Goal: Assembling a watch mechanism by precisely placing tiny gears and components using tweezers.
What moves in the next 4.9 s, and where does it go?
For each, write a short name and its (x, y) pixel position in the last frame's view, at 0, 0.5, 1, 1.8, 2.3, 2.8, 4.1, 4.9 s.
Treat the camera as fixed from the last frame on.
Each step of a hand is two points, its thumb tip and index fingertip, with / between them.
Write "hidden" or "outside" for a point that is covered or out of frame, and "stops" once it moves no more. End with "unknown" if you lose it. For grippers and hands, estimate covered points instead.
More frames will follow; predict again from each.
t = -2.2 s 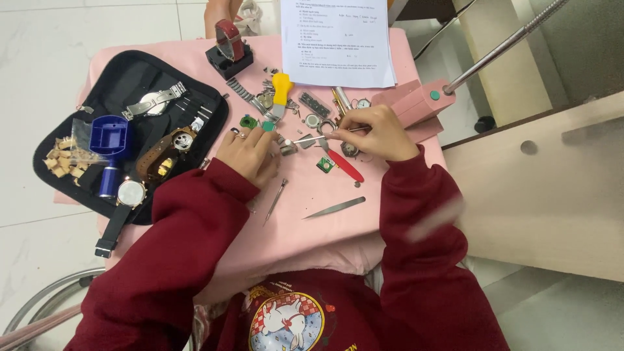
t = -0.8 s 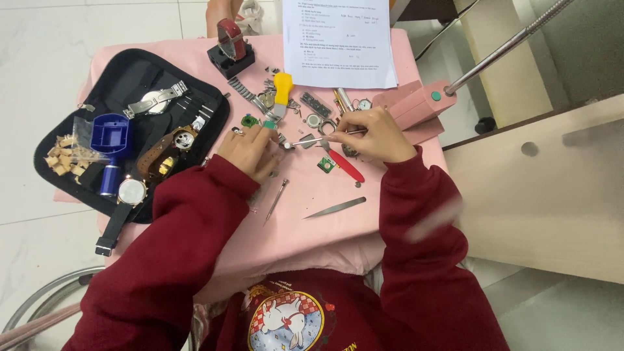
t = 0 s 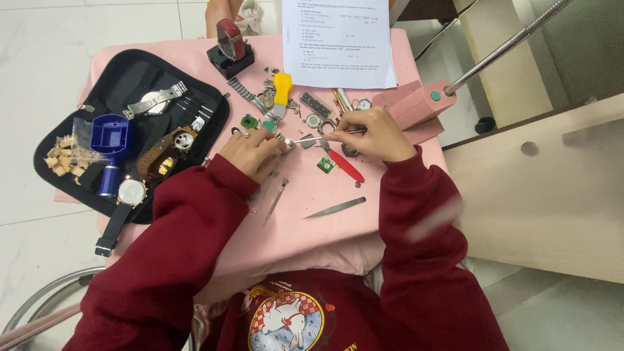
left hand: (278, 159)/(281, 150) (285, 158)/(283, 154) (284, 162)/(280, 161) stops

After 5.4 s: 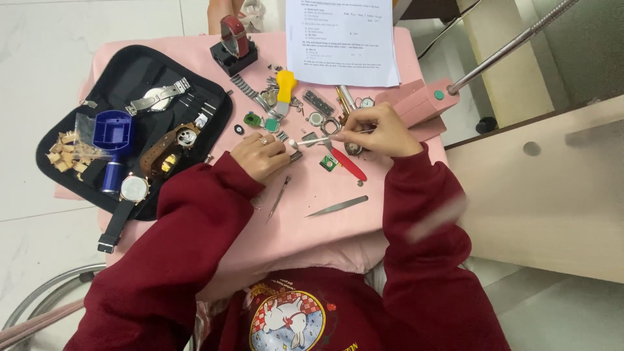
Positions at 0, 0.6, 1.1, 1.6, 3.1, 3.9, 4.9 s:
short metal watch band piece: (295, 156) (291, 161) (288, 160) (283, 151) stops
left hand: (290, 159)/(283, 161) (290, 153)/(282, 154) (286, 163)/(280, 155) (284, 154)/(287, 147) (286, 153)/(292, 152) (278, 150)/(282, 148) (287, 153)/(288, 150)

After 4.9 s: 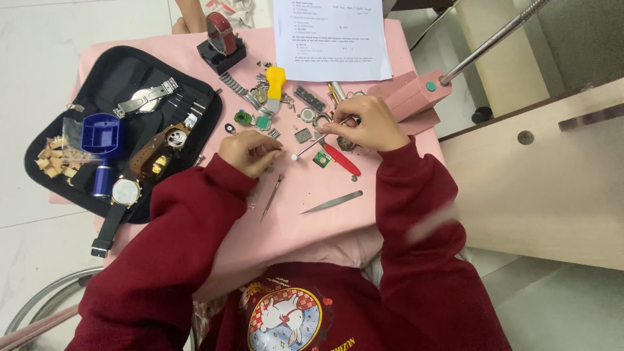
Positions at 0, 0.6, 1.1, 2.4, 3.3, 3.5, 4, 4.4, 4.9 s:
thin metal tool with round white tip: (315, 143) (315, 143) (316, 144) (305, 145) stops
left hand: (280, 150)/(280, 146) (283, 155)/(280, 153) (278, 151)/(280, 148) (278, 152)/(287, 146) (277, 164)/(288, 145) (282, 169)/(290, 141) (281, 160)/(286, 143) stops
right hand: (320, 130)/(338, 127) (320, 129)/(338, 127) (320, 131)/(338, 128) (312, 132)/(326, 130) stops

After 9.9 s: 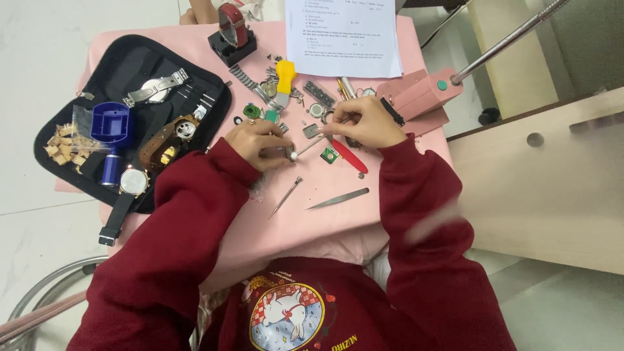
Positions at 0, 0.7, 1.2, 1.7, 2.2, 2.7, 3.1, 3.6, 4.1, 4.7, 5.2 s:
thin metal tool with round white tip: (314, 142) (315, 140) (317, 142) (318, 140) (317, 140) (317, 137) (318, 138) (318, 138) (318, 142) (320, 141) (320, 127)
right hand: (322, 131)/(335, 131) (322, 130)/(336, 128) (323, 131)/(338, 127) (326, 128)/(339, 125) (324, 129)/(339, 127) (323, 129)/(338, 127) (323, 131)/(337, 129) (324, 129)/(338, 126) (322, 129)/(336, 125) (324, 133)/(337, 126) (326, 116)/(340, 113)

